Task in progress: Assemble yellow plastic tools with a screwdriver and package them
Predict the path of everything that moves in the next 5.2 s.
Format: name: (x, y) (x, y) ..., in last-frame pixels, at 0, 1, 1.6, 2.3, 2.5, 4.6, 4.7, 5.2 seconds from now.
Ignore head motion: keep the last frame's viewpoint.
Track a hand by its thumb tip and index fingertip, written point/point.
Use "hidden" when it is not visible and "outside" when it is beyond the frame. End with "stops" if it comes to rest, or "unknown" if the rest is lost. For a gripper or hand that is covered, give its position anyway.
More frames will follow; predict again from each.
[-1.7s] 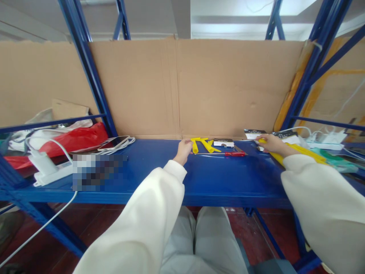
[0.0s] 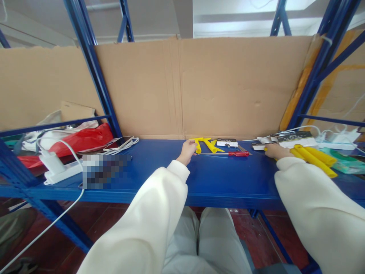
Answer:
metal scraper blade: hidden hidden hidden hidden hidden (243, 149) (242, 149) (240, 139)
left hand: (196, 144)/(196, 140) (198, 155)/(199, 148) (191, 149)/(192, 150) (193, 153)/(193, 146) (193, 154)/(194, 146) (192, 152)/(189, 149) (193, 151)/(190, 149) (200, 153)/(199, 150)
right hand: (266, 151)/(264, 150) (233, 145)/(231, 148) (234, 145)/(231, 148) (233, 147)/(231, 150) (232, 150)/(230, 153) (236, 145)/(242, 150) (239, 148)/(243, 152) (243, 142)/(242, 143)

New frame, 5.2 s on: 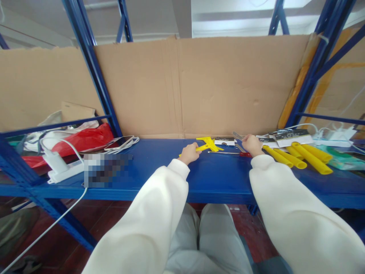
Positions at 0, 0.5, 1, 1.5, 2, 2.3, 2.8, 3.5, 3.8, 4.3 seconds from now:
metal scraper blade: (238, 137) (211, 137) (213, 145) (214, 145) (214, 146) (213, 146) (214, 148) (218, 152) (218, 151) (213, 148)
left hand: (200, 152)/(198, 149) (198, 152)/(199, 149) (198, 152)/(199, 149) (197, 152)/(199, 148) (197, 152)/(199, 148) (199, 152)/(202, 145) (202, 154)/(211, 150) (209, 154)/(216, 150) (209, 154)/(216, 150) (206, 152)/(211, 146)
right hand: (242, 141)/(241, 141) (213, 140)/(214, 142) (212, 147)/(217, 149) (212, 148)/(219, 149) (212, 150)/(218, 151) (208, 151)/(217, 151) (207, 147)/(216, 149) (209, 144)/(218, 147) (209, 144)/(216, 146) (223, 144)/(221, 143)

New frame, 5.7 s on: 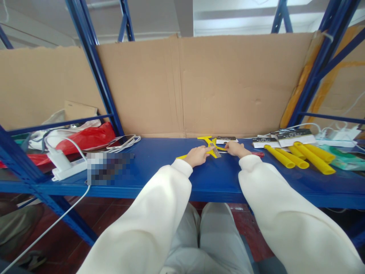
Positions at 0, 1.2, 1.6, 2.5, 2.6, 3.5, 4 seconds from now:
yellow plastic clamp plate: (221, 148) (224, 139) (222, 138) (216, 148) stops
left hand: (208, 154)/(214, 147) (208, 154)/(211, 145) (208, 154)/(212, 146) (208, 155)/(210, 143) (208, 155)/(210, 143) (208, 153)/(209, 141) (208, 152)/(209, 140)
right hand: (227, 149)/(223, 150) (226, 138)/(225, 139) (219, 133)/(223, 137) (210, 143)/(216, 145) stops

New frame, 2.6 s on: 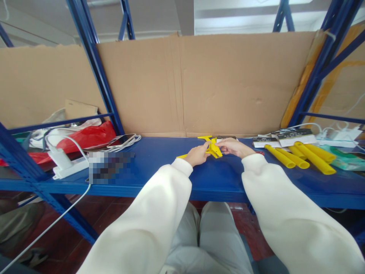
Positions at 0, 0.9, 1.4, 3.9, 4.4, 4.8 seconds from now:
left hand: (209, 154)/(211, 142) (208, 153)/(210, 141) (208, 151)/(209, 140) (210, 155)/(215, 150) stops

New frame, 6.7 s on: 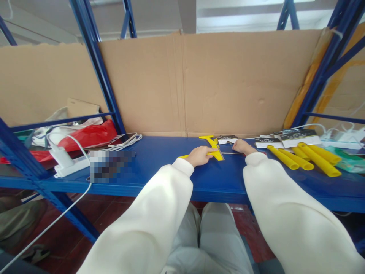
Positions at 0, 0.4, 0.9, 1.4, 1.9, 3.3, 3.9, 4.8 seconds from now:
yellow plastic clamp plate: (218, 155) (218, 156) (218, 156) (218, 156) (217, 155) (214, 150) stops
small black screw: (233, 147) (224, 145) (215, 148) (214, 149) (214, 148) hidden hidden hidden
left hand: (211, 156)/(217, 151) (211, 156)/(217, 152) (211, 157)/(217, 153) (211, 157)/(217, 152) (210, 155)/(215, 152) (208, 152)/(211, 143) (204, 151)/(210, 143) (204, 152)/(209, 146)
right hand: (230, 148)/(231, 147) (224, 145)/(223, 147) (216, 147)/(216, 149) (215, 148)/(214, 150) (214, 147)/(212, 148) (209, 148)/(209, 148) (209, 148)/(213, 149) (239, 150)/(237, 150)

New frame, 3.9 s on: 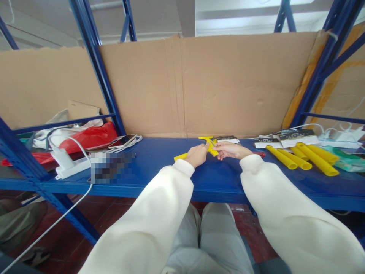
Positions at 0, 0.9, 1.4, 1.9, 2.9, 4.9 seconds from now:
yellow plastic clamp plate: (213, 151) (213, 148) (213, 148) (213, 147) (208, 142) (208, 141)
left hand: (204, 152)/(209, 143) (203, 152)/(208, 147) (203, 152)/(208, 147) (205, 151)/(209, 145) (209, 148)/(212, 145) (211, 145)/(212, 143)
right hand: (208, 149)/(212, 150) (238, 150)/(236, 150) (237, 151)/(236, 151) (235, 148)/(234, 149) (210, 144)/(213, 144) (211, 144)/(215, 144)

